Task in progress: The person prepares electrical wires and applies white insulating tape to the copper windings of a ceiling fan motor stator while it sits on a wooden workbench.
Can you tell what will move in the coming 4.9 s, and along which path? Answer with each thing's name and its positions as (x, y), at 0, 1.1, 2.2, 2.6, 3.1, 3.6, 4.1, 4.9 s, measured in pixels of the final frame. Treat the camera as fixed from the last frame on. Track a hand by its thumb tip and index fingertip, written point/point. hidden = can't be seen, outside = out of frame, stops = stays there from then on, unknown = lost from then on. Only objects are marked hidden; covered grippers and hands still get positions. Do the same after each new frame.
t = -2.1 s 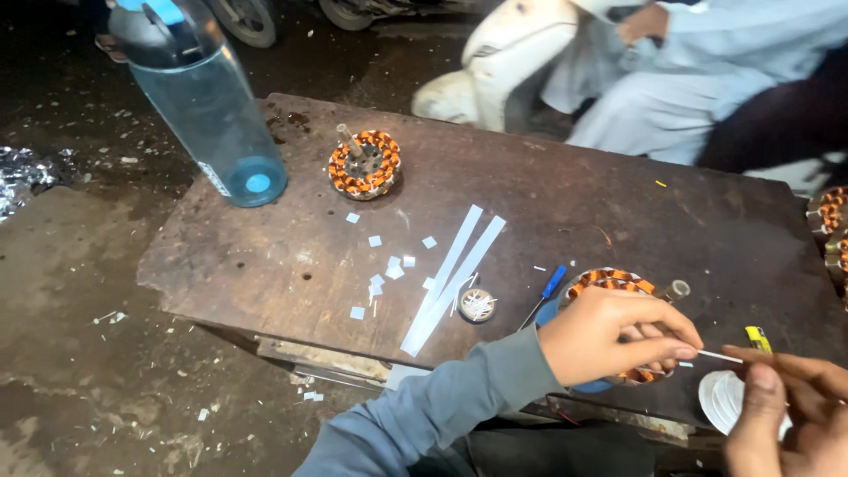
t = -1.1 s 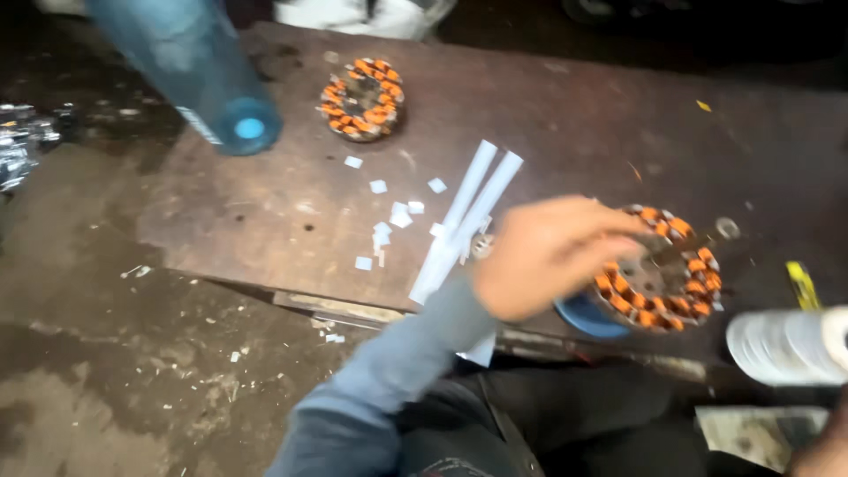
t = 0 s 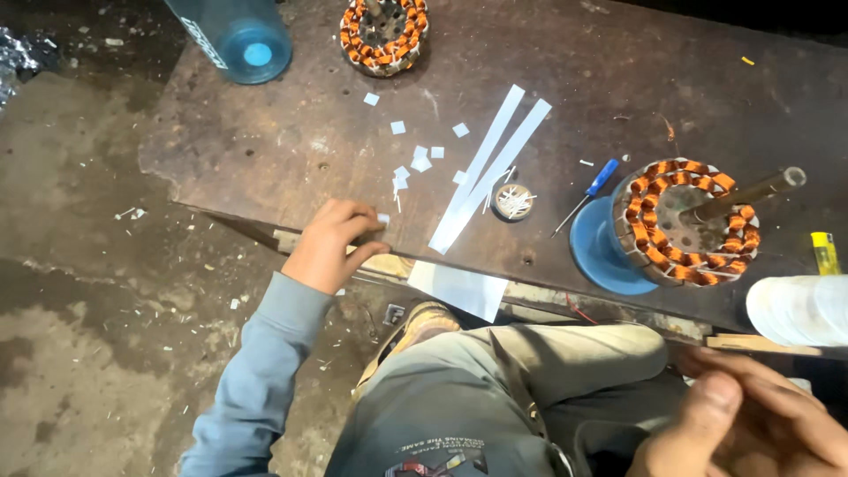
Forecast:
small white insulating paper square: (383, 220) (614, 327) (643, 325) (674, 304) hidden hidden hidden hidden
left hand: (383, 250)/(377, 225) (573, 327)/(590, 309) (594, 335)/(632, 321) (665, 298)/(692, 286) (693, 285)/(702, 281) (692, 287)/(701, 284) (660, 275)/(689, 273) (635, 269)/(659, 260)
right hand: (711, 377)/(735, 389) (603, 339)/(628, 332) (633, 347)/(645, 335) (652, 327)/(697, 356) (659, 308)/(696, 329) (658, 302)/(690, 325) (654, 299)/(681, 321) (653, 287)/(689, 293)

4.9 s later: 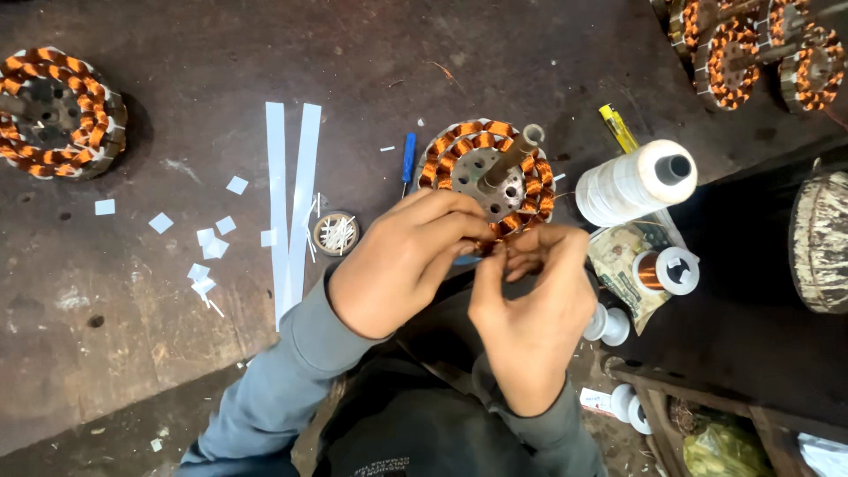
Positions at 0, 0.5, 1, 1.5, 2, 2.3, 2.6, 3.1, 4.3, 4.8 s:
left hand: (465, 248)/(483, 228) (446, 244)/(479, 221) (458, 248)/(489, 220) (471, 255)/(506, 233) (510, 249)/(505, 235) (509, 258)/(504, 240) (508, 253)/(503, 240) (508, 250)/(501, 238) (500, 239)/(492, 229) (523, 249)/(521, 235)
right hand: (493, 248)/(526, 245) (485, 248)/(524, 251) (506, 247)/(551, 247) (503, 246)/(552, 241) (513, 249)/(547, 235) (517, 252)/(548, 233) (511, 252)/(546, 230) (502, 245)/(545, 227) (495, 241)/(539, 223) (556, 277)/(573, 250)

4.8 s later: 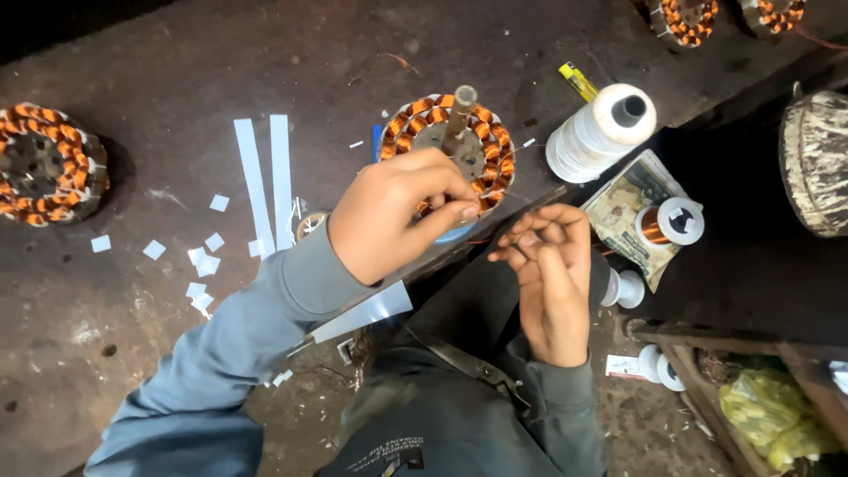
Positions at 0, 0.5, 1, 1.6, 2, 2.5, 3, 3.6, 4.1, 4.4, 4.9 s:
small white insulating paper square: (208, 265) (208, 265) (208, 265) (208, 265) (208, 265) (208, 265) hidden hidden (339, 323) (394, 318) (440, 279)
left hand: (475, 209)/(472, 197) (313, 152)/(305, 144) (302, 232)/(299, 220) (317, 242)/(295, 233) (313, 245)/(304, 228) (304, 248)/(295, 232) (213, 254)/(205, 247) (254, 362)/(236, 343) (326, 340)/(322, 307) (383, 323)/(385, 294) (424, 284)/(425, 277)
right hand: (529, 239)/(541, 210) (534, 262)/(541, 245) (493, 282)/(495, 273) (477, 275)/(476, 270) (454, 290)/(458, 282) (457, 288)/(458, 278) (450, 288)/(450, 277) (425, 304)/(425, 295) (371, 363)/(368, 329) (407, 335)/(406, 312) (441, 289)/(444, 277)

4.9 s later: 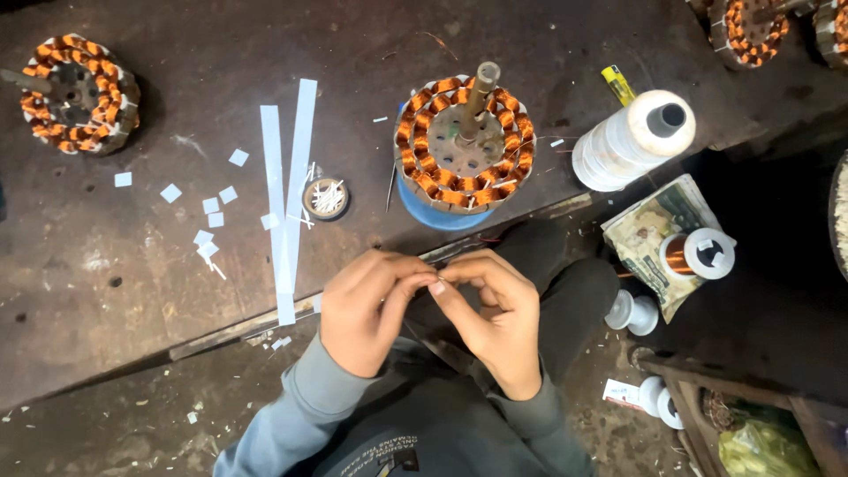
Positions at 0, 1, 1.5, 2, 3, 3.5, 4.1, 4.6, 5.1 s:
small white insulating paper square: (437, 276) (468, 181) hidden hidden hidden (490, 188) (479, 187) stops
left hand: (419, 277)/(421, 271) (452, 171)/(456, 157) (469, 178)/(468, 170) (462, 185)/(471, 170) (469, 189)/(474, 174) (475, 176)/(472, 167) (472, 185)/(475, 171) (472, 181)/(469, 171) (475, 186)/(478, 171)
right hand: (437, 286)/(442, 274) (482, 212)/(491, 205) (465, 202)/(480, 201) (466, 201)/(479, 200) (471, 206)/(482, 192) (486, 204)/(496, 201) (477, 202)/(488, 200) (473, 197)/(484, 193) (470, 204)/(484, 192)

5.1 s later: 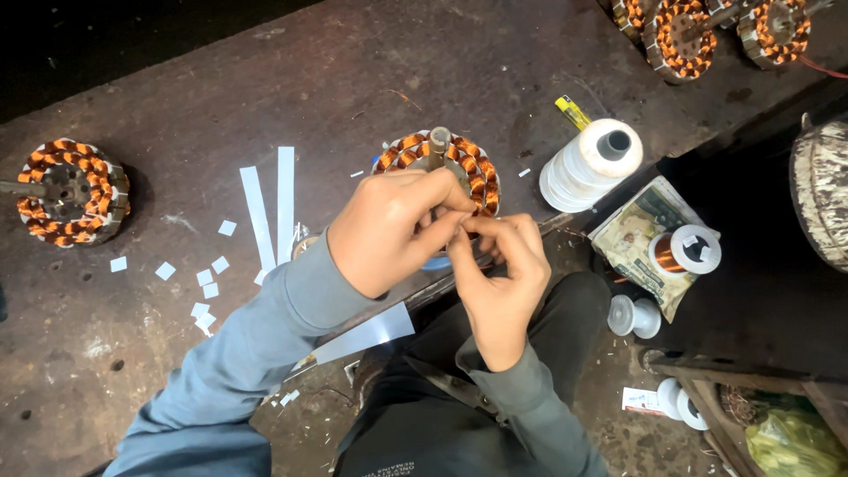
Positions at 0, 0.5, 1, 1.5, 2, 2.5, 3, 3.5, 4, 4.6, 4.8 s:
thin lead wire with white sleeve: (488, 220) (490, 223) (489, 218) (488, 217) (485, 219) (483, 213) (479, 200) (486, 220) (489, 216) stops
left hand: (456, 219)/(456, 206) (453, 224)/(470, 202) (444, 221)/(441, 215) (447, 221)/(435, 217) (447, 219)/(431, 216) (451, 215)/(429, 204) (445, 207)/(416, 185) (452, 224)/(457, 212) stops
right hand: (455, 235)/(467, 223) (458, 243)/(467, 229) (479, 234)/(499, 213) (471, 228)/(497, 197) (456, 226)/(498, 196) (485, 247)/(509, 205) (522, 244)/(540, 205) (521, 243)/(532, 212) (523, 237)/(528, 211) (515, 236)/(522, 211) (513, 239)/(520, 211)

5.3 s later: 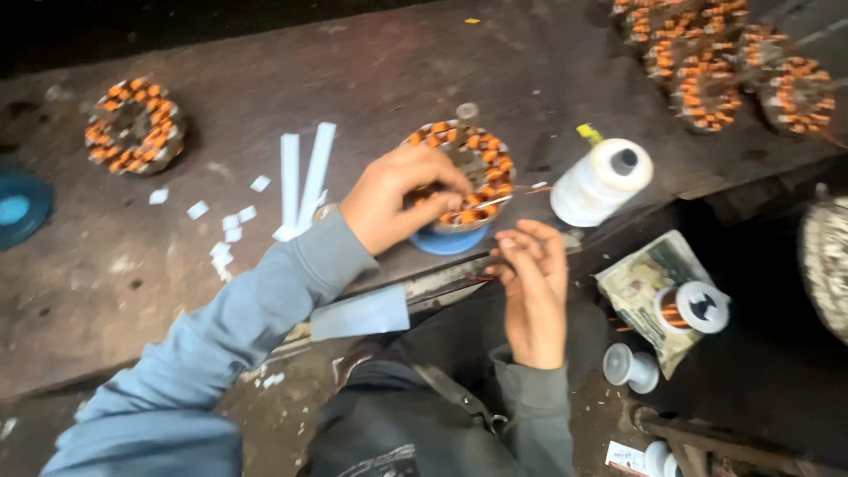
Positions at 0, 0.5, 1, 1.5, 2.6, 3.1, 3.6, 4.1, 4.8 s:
small white insulating paper square: (223, 261) (223, 261) hidden hidden (348, 307) (401, 313) (439, 295) (458, 278) (458, 276)
left hand: (451, 199)/(457, 187) (235, 309)/(224, 282) (231, 311)/(208, 277) (207, 306)/(194, 290) (300, 327)/(313, 304) (362, 329)/(375, 300) (413, 295)/(416, 281) (437, 261)/(436, 247) (454, 253)/(457, 247)
right hand: (513, 248)/(524, 225) (477, 269)/(486, 243) (427, 321)/(433, 294) (425, 325)/(431, 300) (333, 340)/(331, 315) (378, 340)/(381, 327) (430, 296)/(451, 287) (459, 273)/(471, 259) (473, 267)/(481, 247)

